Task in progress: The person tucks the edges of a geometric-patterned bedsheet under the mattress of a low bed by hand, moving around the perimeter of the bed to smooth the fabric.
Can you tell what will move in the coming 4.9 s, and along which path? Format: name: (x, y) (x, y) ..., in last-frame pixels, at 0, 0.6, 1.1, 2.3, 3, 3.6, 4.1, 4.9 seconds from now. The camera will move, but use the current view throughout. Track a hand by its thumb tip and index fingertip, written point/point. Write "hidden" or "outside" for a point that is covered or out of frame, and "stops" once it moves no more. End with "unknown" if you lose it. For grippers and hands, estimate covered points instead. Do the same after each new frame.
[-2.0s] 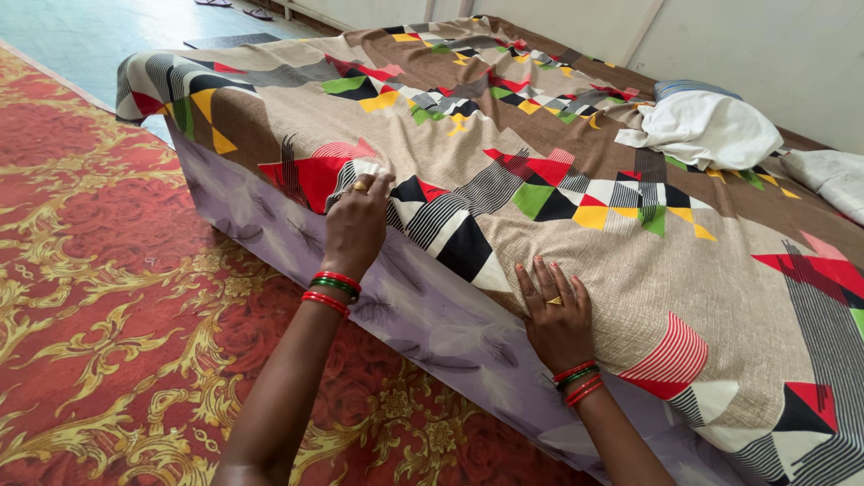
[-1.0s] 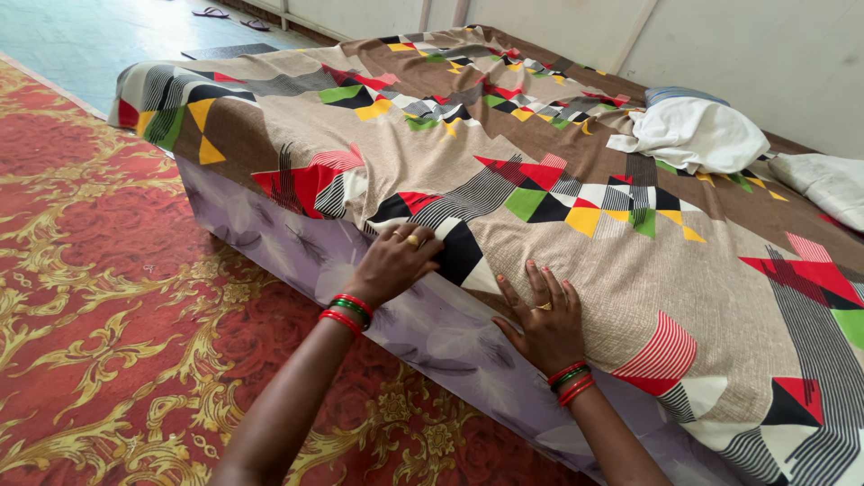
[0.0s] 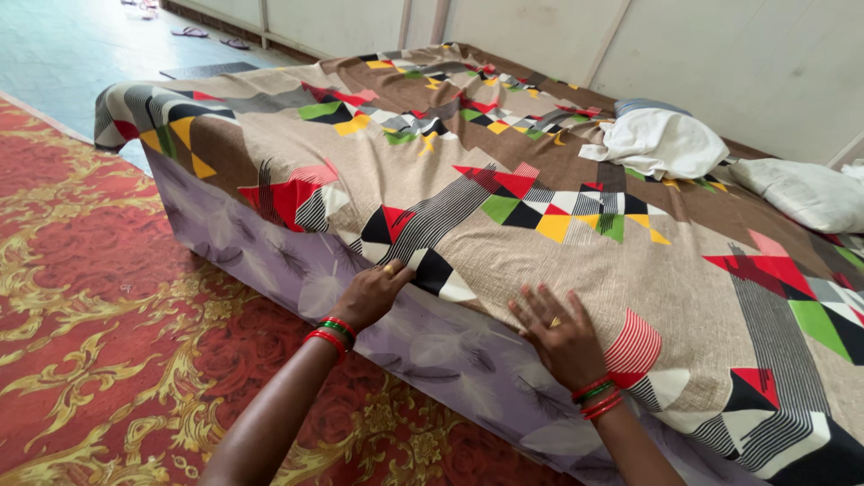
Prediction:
left hand: (394, 282)/(408, 272) (477, 321)/(488, 293) (475, 307)/(475, 304) (532, 336)/(529, 328) (529, 343)/(544, 335) (513, 358)/(516, 327) (453, 301)/(465, 294) (448, 315)/(456, 308)
right hand: (522, 333)/(511, 303) (514, 339)/(501, 315) (557, 367)/(550, 307) (607, 381)/(590, 356) (573, 405)/(567, 370) (598, 362)/(565, 352) (589, 364)/(566, 355) (488, 318)/(468, 291)

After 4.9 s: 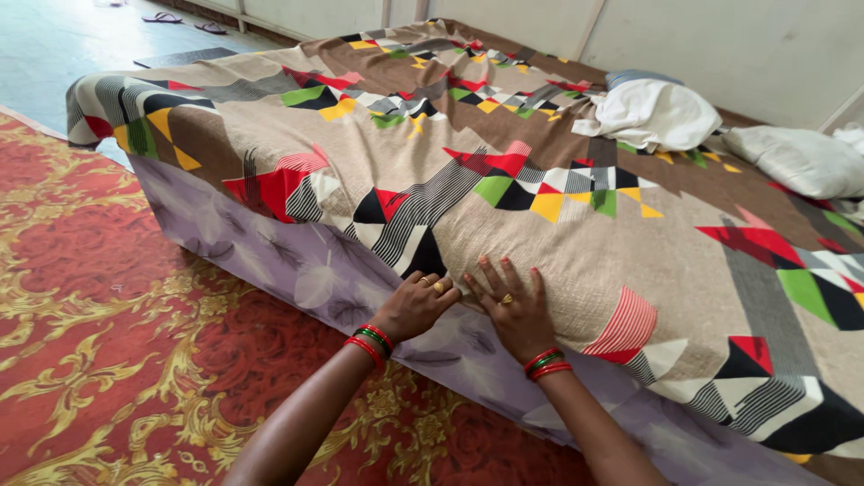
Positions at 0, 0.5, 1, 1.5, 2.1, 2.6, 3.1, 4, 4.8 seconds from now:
geometric-patterned bedsheet: (501, 174) (494, 174) (500, 171) (495, 171) (497, 174) (504, 168) (519, 181) (538, 187) (539, 178)
left hand: (445, 300)/(453, 293) (375, 238)/(381, 253) (375, 254)/(369, 276) (375, 254)/(372, 267) (486, 311)/(495, 327) (490, 313)/(491, 328) (531, 345)/(532, 369) (584, 353)/(568, 384) (525, 307)/(562, 298)
right hand: (485, 302)/(464, 275) (480, 308)/(458, 291) (500, 306)/(469, 291) (538, 334)/(520, 313) (532, 339)/(512, 321) (614, 370)/(617, 322) (648, 360)/(644, 328) (618, 371)/(616, 340) (630, 373)/(608, 350)

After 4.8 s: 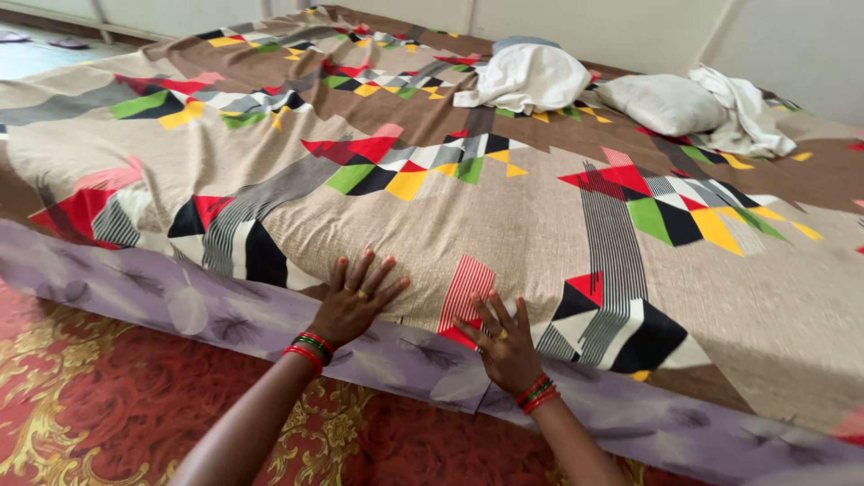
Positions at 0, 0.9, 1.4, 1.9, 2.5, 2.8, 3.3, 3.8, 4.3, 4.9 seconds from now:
geometric-patterned bedsheet: (359, 162) (330, 168) (331, 166) (326, 164) (297, 172) (306, 170) (308, 168) (304, 168) stops
left hand: (380, 293)/(409, 277) (370, 323)/(392, 287) (264, 278)/(274, 276) (266, 281)/(267, 287) (179, 249)/(220, 230) (204, 274)/(220, 261) (309, 298)/(328, 240) (289, 274)/(308, 239) (264, 284)/(274, 253) (219, 214)/(227, 204)
right hand: (485, 336)/(455, 319) (412, 293)/(380, 263) (419, 302)/(383, 269) (406, 318)/(383, 274) (386, 311)/(383, 260) (387, 312)/(371, 264) (408, 300)/(381, 272) (337, 307)/(356, 250) (337, 266)/(313, 235) (342, 280)/(312, 236)

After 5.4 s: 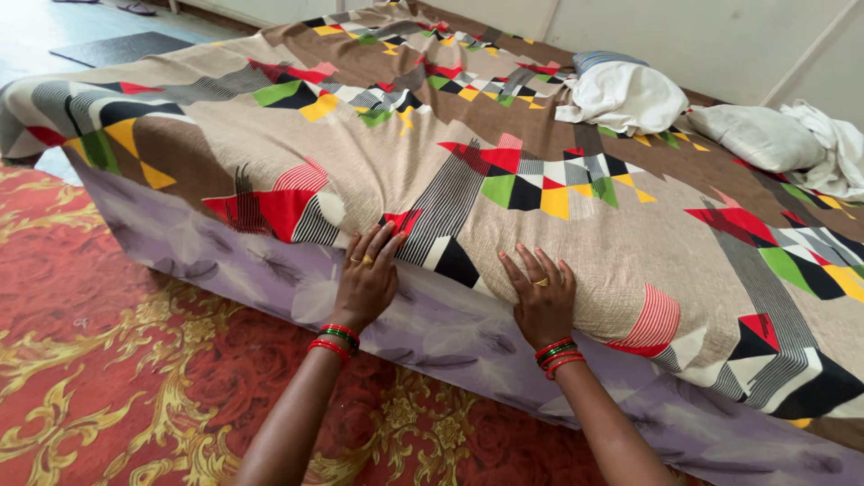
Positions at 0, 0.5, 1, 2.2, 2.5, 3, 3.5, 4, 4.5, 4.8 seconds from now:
left hand: (390, 264)/(399, 236) (338, 213)/(355, 236) (331, 235)/(334, 246) (331, 241)/(341, 260) (316, 221)/(316, 240) (354, 234)/(350, 239) (406, 265)/(416, 259) (401, 263)/(410, 262) (469, 289)/(485, 271) (480, 289)/(478, 290)
right hand: (530, 292)/(504, 255) (528, 296)/(501, 255) (527, 293)/(499, 258) (433, 272)/(438, 268) (434, 269)/(437, 265) (435, 270)/(439, 267) (427, 268)/(437, 267) (511, 298)/(524, 290) (512, 306)/(524, 302) (521, 330)/(540, 315)

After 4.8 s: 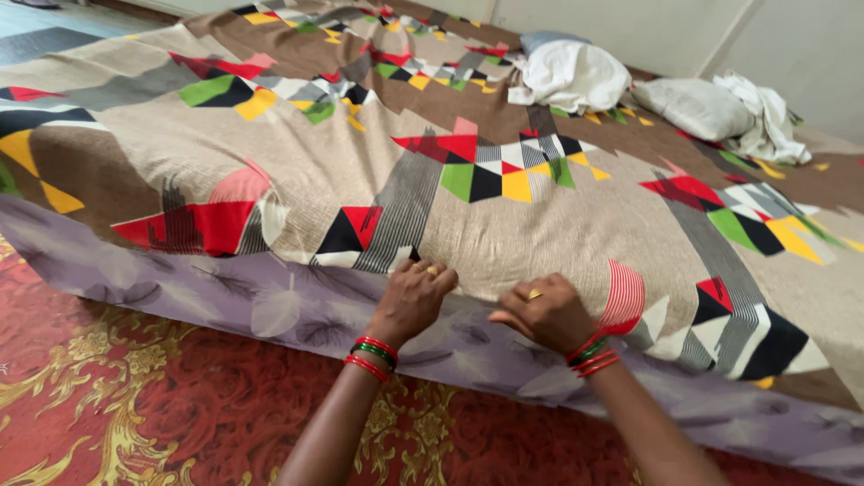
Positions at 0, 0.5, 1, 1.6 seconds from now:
left hand: (449, 284)/(447, 285) (449, 283)/(443, 287) (523, 297)/(516, 288) (527, 301)/(531, 295)
right hand: (495, 321)/(513, 304) (543, 323)/(554, 317) (538, 317)/(551, 317) (551, 323)/(565, 323)

